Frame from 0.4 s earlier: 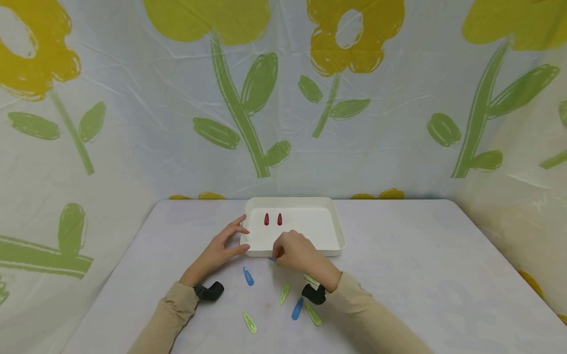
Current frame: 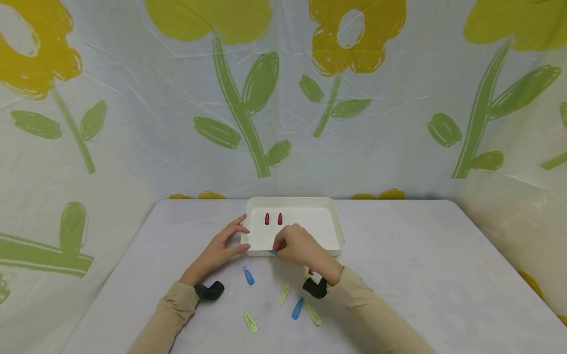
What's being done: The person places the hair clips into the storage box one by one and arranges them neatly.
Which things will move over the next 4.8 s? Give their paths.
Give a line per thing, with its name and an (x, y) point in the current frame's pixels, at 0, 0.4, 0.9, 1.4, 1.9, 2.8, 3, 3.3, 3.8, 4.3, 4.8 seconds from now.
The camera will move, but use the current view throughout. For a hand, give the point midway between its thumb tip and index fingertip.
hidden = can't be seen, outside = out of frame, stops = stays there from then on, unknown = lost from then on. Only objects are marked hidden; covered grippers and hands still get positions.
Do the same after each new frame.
blue hair clip: (273, 253) (273, 241) (276, 230) (280, 223) (284, 214) (289, 211) (291, 211) stops
right hand: (278, 255) (276, 243) (277, 232) (282, 224) (285, 216) (292, 211) stops

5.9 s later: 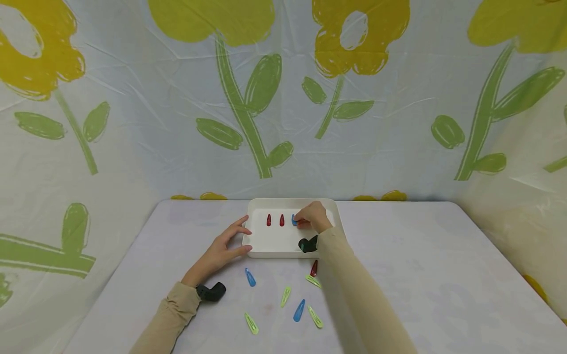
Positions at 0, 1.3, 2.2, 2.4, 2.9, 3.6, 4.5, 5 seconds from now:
right hand: (297, 219) (296, 220) (290, 214) (290, 213) (282, 220) (274, 259) (284, 299) (284, 300)

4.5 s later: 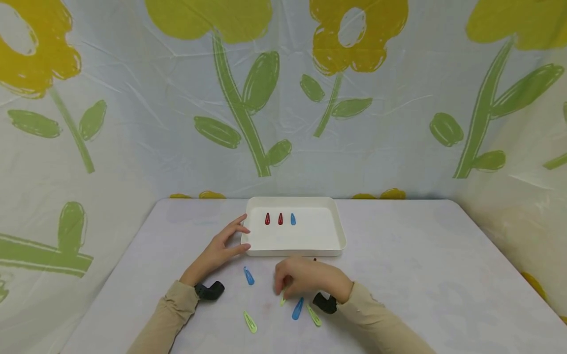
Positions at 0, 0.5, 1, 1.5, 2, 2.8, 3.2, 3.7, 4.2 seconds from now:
light green hair clip: (283, 297) (282, 297) (279, 298) (275, 294) (271, 285) (271, 272) (271, 266) (273, 258) (278, 244)
right hand: (283, 297) (282, 298) (279, 301) (276, 295) (273, 287) (271, 275) (272, 269) (275, 260) (280, 247)

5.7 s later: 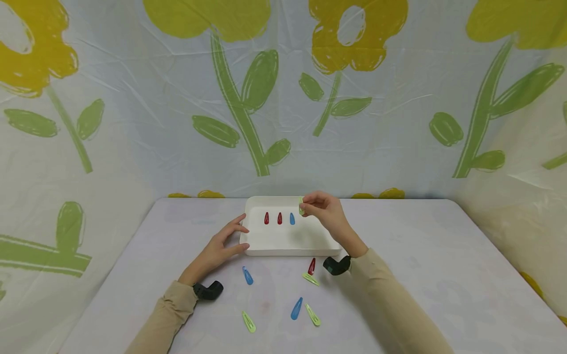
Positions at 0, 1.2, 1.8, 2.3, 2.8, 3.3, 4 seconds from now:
right hand: (303, 205) (305, 203) (304, 209) (305, 210) (305, 215) stops

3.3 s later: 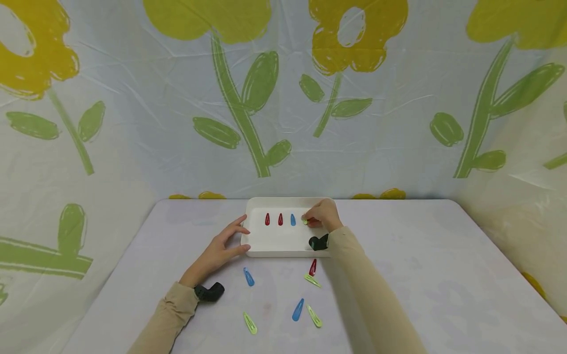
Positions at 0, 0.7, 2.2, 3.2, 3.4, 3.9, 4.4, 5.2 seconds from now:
right hand: (306, 218) (306, 218) (308, 212) (307, 210) (303, 219) (302, 249) (308, 271) (311, 284)

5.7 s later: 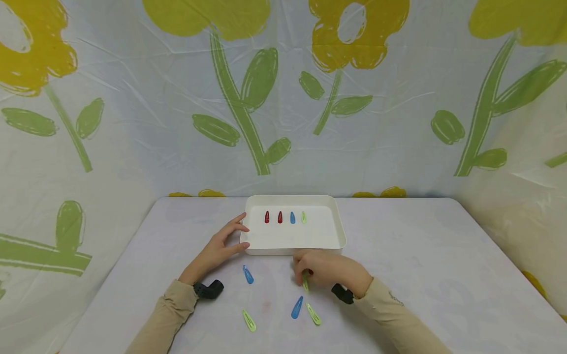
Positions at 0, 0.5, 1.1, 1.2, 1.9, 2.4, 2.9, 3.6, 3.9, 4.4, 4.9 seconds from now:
light green hair clip: (306, 283) (305, 284) (305, 285) (304, 285) (301, 287) (296, 287) (292, 278) (291, 267) (291, 263) (292, 257) (293, 247)
right hand: (307, 282) (306, 283) (305, 287) (304, 287) (303, 289) (300, 287) (298, 280) (295, 271) (294, 268) (295, 261) (297, 253)

